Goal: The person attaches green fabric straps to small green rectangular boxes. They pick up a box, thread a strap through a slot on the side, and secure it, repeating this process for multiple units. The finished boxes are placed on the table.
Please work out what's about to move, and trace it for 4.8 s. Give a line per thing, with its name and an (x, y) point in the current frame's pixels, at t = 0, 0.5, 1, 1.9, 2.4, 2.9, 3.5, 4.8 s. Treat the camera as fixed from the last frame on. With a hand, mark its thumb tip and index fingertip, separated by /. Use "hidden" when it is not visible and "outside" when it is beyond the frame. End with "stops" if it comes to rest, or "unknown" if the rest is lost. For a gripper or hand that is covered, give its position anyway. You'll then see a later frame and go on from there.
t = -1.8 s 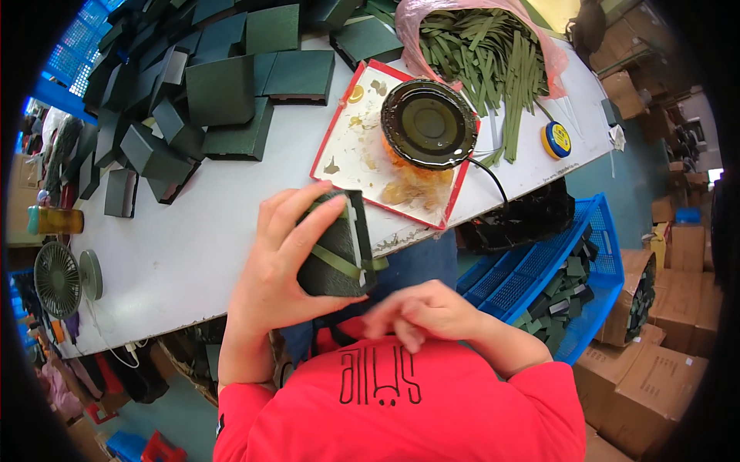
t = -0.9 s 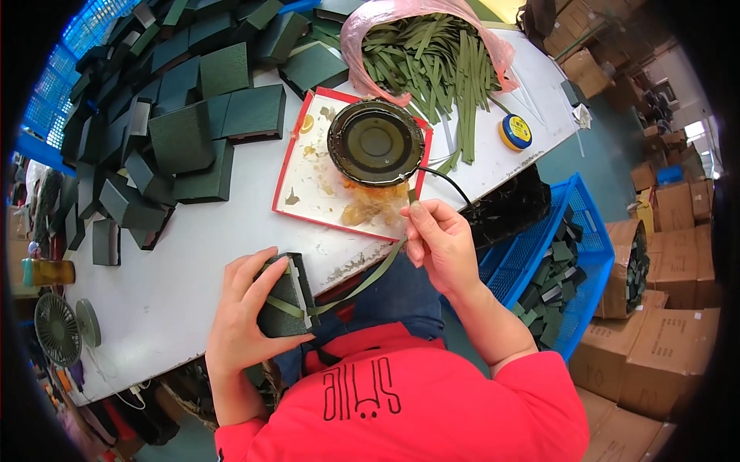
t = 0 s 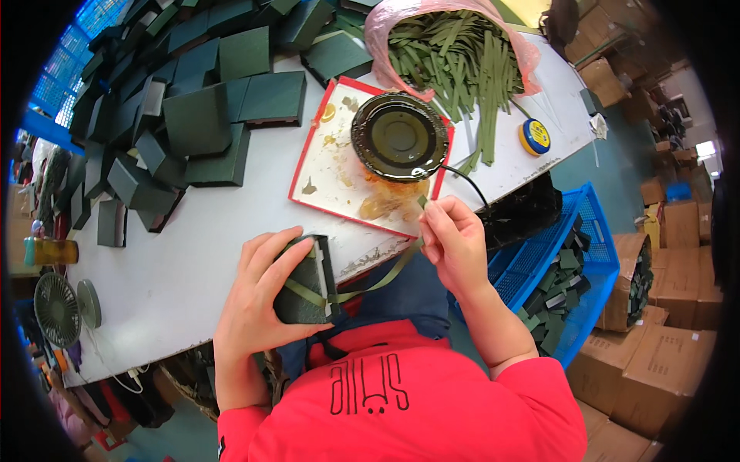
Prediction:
small green box: (305, 281) (323, 291) (323, 296) (323, 301) (310, 288) (286, 282) (208, 277) (157, 327)
small green box: (141, 187) (141, 187) (141, 187) (141, 187) (141, 187) (141, 187) (141, 187) (199, 228)
green fabric strap: (395, 271) (374, 299) (378, 303) (362, 308) (360, 283) (351, 264) (270, 249) (156, 261)
left hand: (323, 324)/(310, 240) (336, 326)/(328, 235) (335, 329)/(336, 245) (330, 326)/(337, 249) (326, 325)/(312, 237) (316, 319)/(273, 225) (240, 302)/(188, 238) (228, 286)/(137, 204)
right hand: (426, 206)/(419, 219) (356, 258)/(361, 267) (352, 267)/(365, 277) (349, 261)/(351, 269) (459, 196)/(456, 214) (345, 300)/(362, 299) (426, 237)/(413, 250) (488, 164)/(483, 155)

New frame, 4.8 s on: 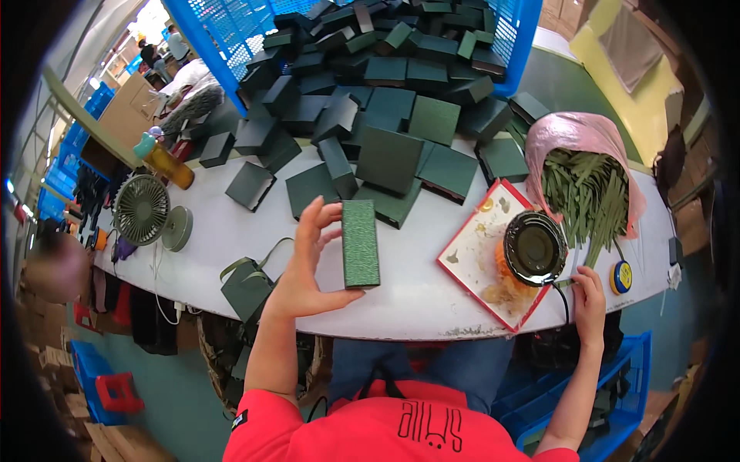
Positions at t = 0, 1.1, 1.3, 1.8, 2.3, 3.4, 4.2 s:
small green box: (361, 244) (369, 255) (342, 257) (371, 270) (377, 261) (383, 260) (366, 241)
left hand: (359, 299)/(319, 195) (364, 293)/(335, 232) (369, 284)/(330, 219) (387, 300)/(378, 241) (392, 289)/(377, 236) (405, 286)/(378, 235) (391, 264)/(356, 219)
right hand: (578, 287)/(578, 279) (579, 276)/(582, 273) (578, 279)/(581, 277) (583, 278)/(583, 271) (595, 273)/(594, 268) (603, 277)/(605, 272) (590, 268)/(591, 262)

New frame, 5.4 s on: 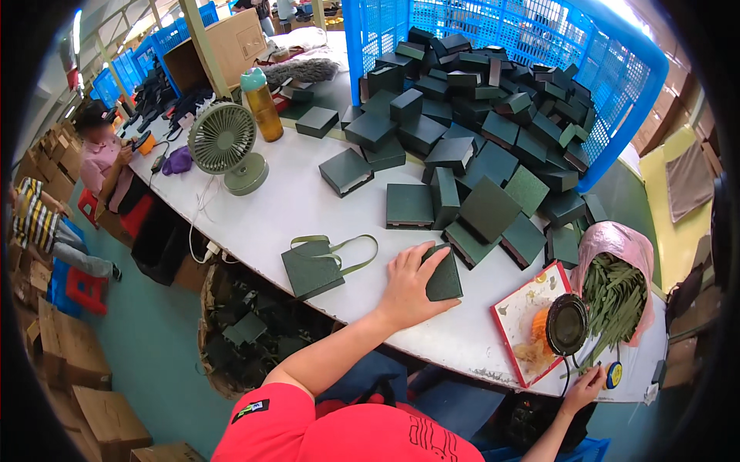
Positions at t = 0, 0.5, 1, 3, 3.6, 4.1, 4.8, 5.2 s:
small green box: (441, 273) (445, 276) (442, 277) hidden (458, 318) (471, 343) (463, 355) (465, 342)
green fabric strap: hidden (610, 425) (601, 419) (531, 383) (523, 378) (468, 372) (461, 377) (469, 371)
right hand: (596, 369)/(597, 366) (640, 419)/(644, 415) (629, 424)/(631, 421) (563, 356)/(557, 362) (529, 378)/(525, 380) (470, 371)/(467, 379) (453, 373)/(455, 389) (482, 361)/(462, 372)

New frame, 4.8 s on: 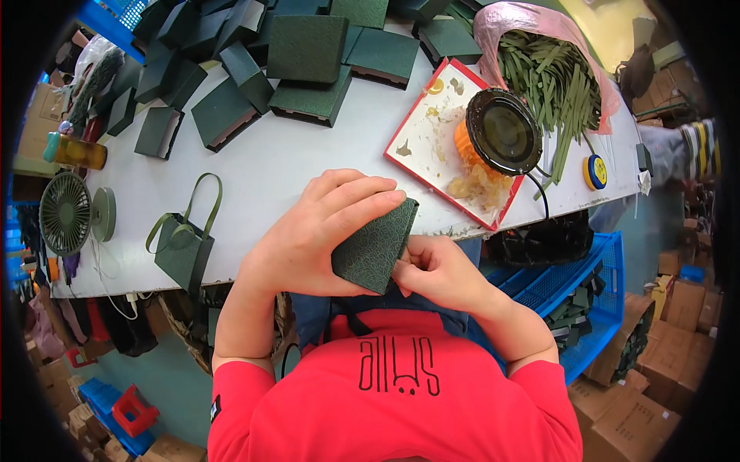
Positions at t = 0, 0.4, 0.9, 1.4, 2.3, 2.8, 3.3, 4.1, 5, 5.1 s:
small green box: (375, 246) (364, 229) (384, 240) (379, 234) (393, 248) (384, 250) (388, 247) (396, 247) (391, 256) (392, 259)
green fabric strap: (400, 263) (404, 254) (412, 256) (420, 257) (466, 239) (481, 234) (477, 247) (475, 236) (440, 292) (444, 293)
left hand: (372, 278)/(399, 195) (373, 265)/(379, 178) (385, 273)/(402, 194) (389, 267)/(399, 185) (397, 284)/(414, 197) (390, 288)/(402, 200) (387, 286)/(404, 205) (396, 287)/(412, 209) (391, 296)/(412, 198) (388, 303)/(415, 199)
right hand: (386, 266)/(403, 280) (411, 234)/(398, 257) (399, 244)/(404, 261) (420, 228)/(416, 236) (498, 227)/(482, 212) (541, 227)/(531, 206) (538, 201)/(528, 198) (524, 174)/(513, 182) (456, 242)/(453, 248) (442, 239)/(441, 248)

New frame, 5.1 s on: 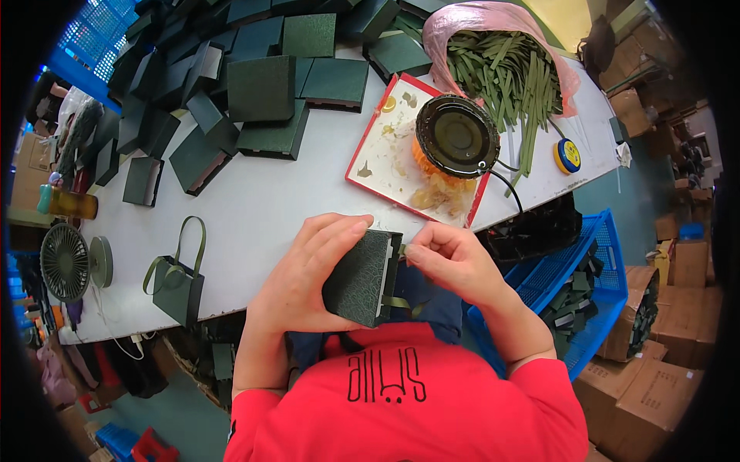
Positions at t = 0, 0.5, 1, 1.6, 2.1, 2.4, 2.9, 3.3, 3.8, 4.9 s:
small green box: (362, 277) (361, 282) (358, 276) (379, 285) (342, 255) (289, 234) (300, 225) (266, 211) (299, 217) (282, 206)
green fabric strap: (419, 303) (423, 303) (426, 288) (407, 262) (389, 238) (346, 195) (295, 162) (203, 180) hidden (249, 233)
left hand: (369, 318)/(370, 220) (366, 319)/(372, 225) (364, 309)/(367, 227) (377, 315)/(403, 244) (359, 287)/(349, 208) (319, 261)/(292, 200) (282, 222)/(265, 205) (277, 237)/(253, 254) (299, 253)/(291, 241) (294, 246)/(310, 191)
right hand: (409, 252)/(410, 260) (395, 257)/(405, 268) (404, 245)/(400, 265) (402, 246)/(405, 261) (466, 214)/(451, 210) (596, 202)/(592, 182) (591, 196)/(580, 188) (581, 197)/(576, 195) (511, 209)/(514, 193) (621, 206)/(618, 189)

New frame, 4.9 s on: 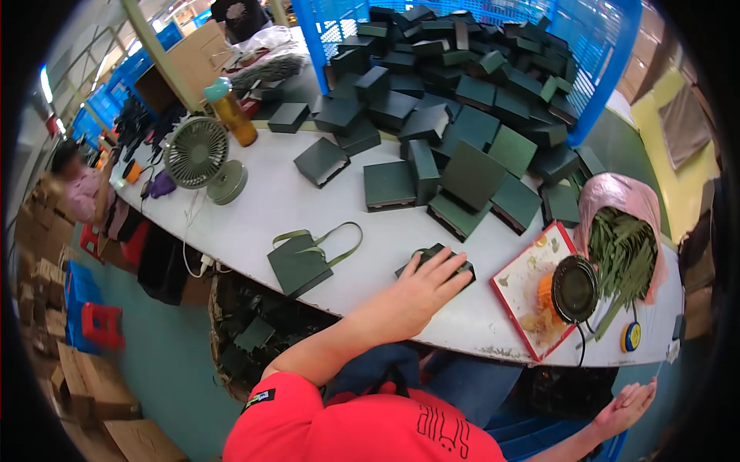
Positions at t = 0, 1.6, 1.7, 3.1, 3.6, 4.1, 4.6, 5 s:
small green box: (439, 269) (450, 284) (450, 285) hidden (449, 287) stops
green fabric strap: (401, 270) (462, 300) (461, 300) hidden (451, 295) stops
green fabric strap: hidden hidden hidden (608, 320) (596, 351) (583, 327) (573, 324) (581, 327)
left hand: (426, 301)/(467, 272) (455, 319)/(472, 270) (454, 319)/(472, 270) unknown
right hand: (649, 387)/(654, 373) (616, 355)/(623, 352) (615, 355)/(623, 352) (586, 346)/(590, 345) (612, 343)/(608, 346) (584, 330)/(578, 332) (576, 321)/(570, 330) (582, 332)/(578, 338)

